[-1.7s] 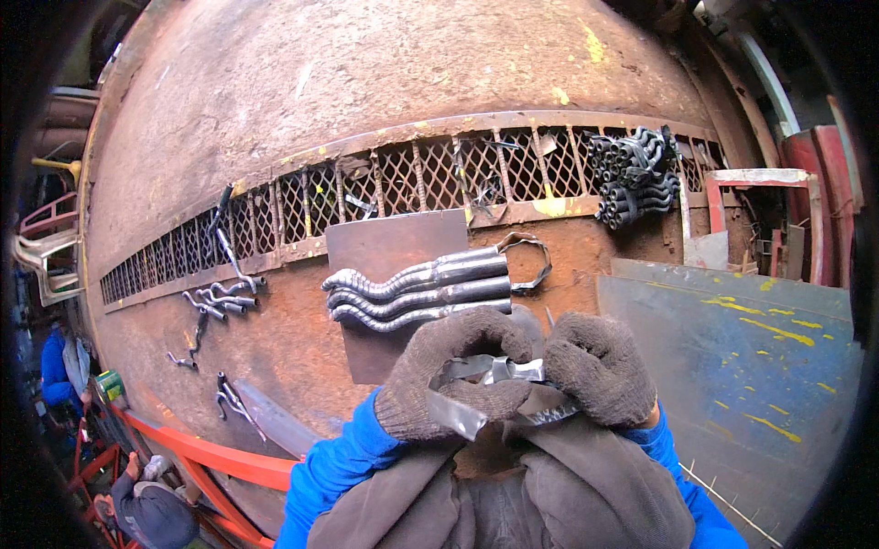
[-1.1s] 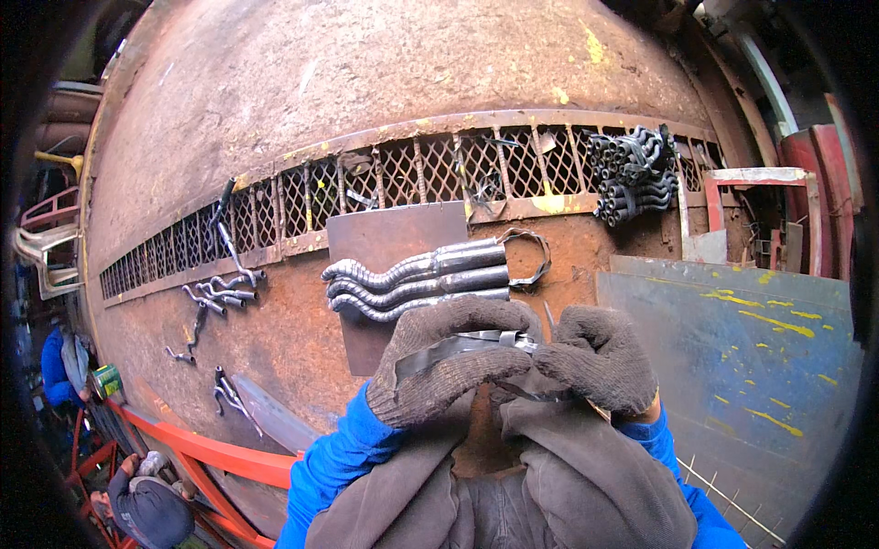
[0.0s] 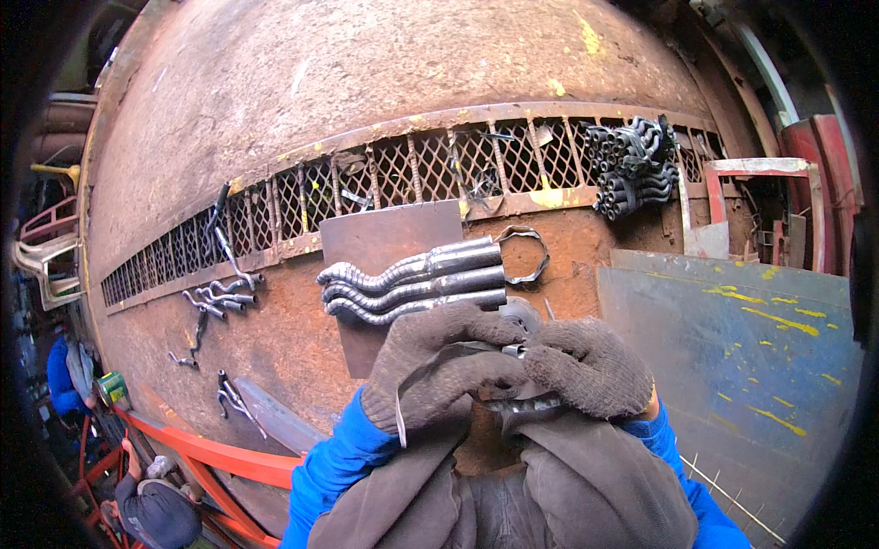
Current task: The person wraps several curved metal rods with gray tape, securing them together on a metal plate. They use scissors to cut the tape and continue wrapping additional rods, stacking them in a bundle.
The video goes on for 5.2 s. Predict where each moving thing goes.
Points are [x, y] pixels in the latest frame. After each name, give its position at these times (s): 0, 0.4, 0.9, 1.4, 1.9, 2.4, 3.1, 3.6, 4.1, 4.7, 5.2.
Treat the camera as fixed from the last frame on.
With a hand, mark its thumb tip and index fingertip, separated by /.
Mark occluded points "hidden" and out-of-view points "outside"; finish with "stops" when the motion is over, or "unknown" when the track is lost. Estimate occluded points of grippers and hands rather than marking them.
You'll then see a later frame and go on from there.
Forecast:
gray tape strip: [494, 353] [507, 374] [507, 363] [504, 353] [492, 404] [496, 320] [500, 230] [526, 232] [566, 180] [459, 286] [468, 281]
left hand: [507, 373]/[512, 345] [506, 369]/[507, 344] [488, 335]/[484, 328] [480, 310]/[497, 308] [457, 304]/[468, 364] [515, 346]/[510, 312] [445, 245]/[461, 248] [425, 270]/[441, 267] [399, 214]/[378, 171] [463, 310]/[447, 224] [450, 307]/[437, 245]
right hand: [531, 369]/[524, 366] [533, 379]/[535, 374] [528, 390]/[535, 382] [522, 381]/[529, 380] [520, 419]/[529, 417] [559, 322]/[561, 306] [561, 229]/[546, 203] [576, 236]/[562, 220] [600, 259]/[591, 243] [503, 339]/[497, 319] [483, 347]/[474, 331]

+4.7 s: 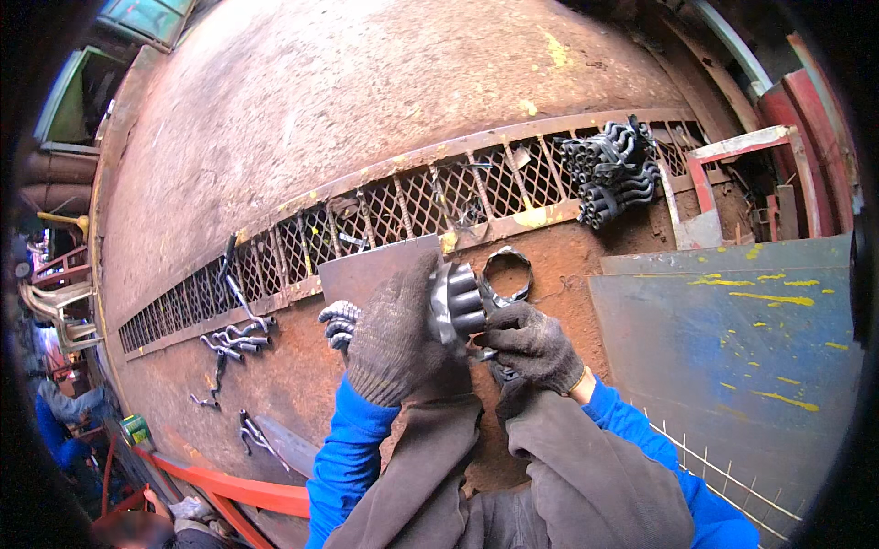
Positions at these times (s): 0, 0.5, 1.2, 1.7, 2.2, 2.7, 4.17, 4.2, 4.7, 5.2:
gray tape strip: [448, 313] [456, 308] [466, 310] [454, 324] [447, 333] [469, 323] [451, 363] [444, 356] [435, 353] [492, 292]
bundle of curved metal rods: [404, 312] [403, 314] [404, 310] [398, 315] [406, 313] [399, 298] [412, 277] [413, 276] stops
left hand: [453, 335]/[427, 258] [440, 333]/[420, 278] [410, 310]/[403, 272] [464, 319]/[447, 235] [453, 303]/[453, 248] [470, 309]/[455, 247] [468, 305]/[453, 244] [469, 307]/[454, 245] [467, 292]/[455, 238] [466, 289]/[460, 227]
right hand: [497, 358]/[488, 340] [481, 368]/[471, 353] [484, 371]/[474, 356] [487, 380]/[467, 362] [489, 391]/[466, 377] [497, 404]/[505, 394] [494, 397]/[502, 387] [485, 385]/[495, 376] [483, 378]/[495, 374] [525, 378]/[532, 352]

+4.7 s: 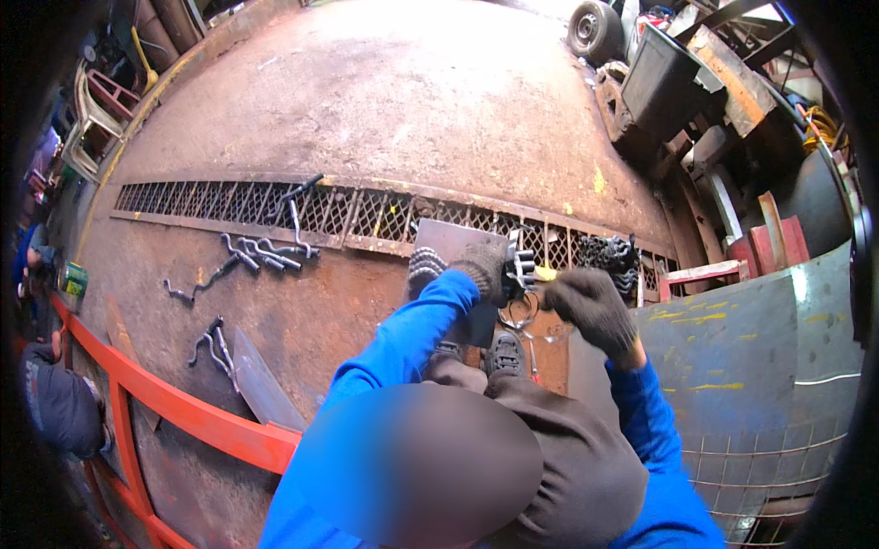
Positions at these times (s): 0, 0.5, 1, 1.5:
gray tape strip: [521, 272] [521, 294] [506, 290] [512, 284]
right hand: [548, 288]/[545, 302] [523, 363]/[528, 353] [503, 333]/[498, 328] [511, 325]/[509, 330]

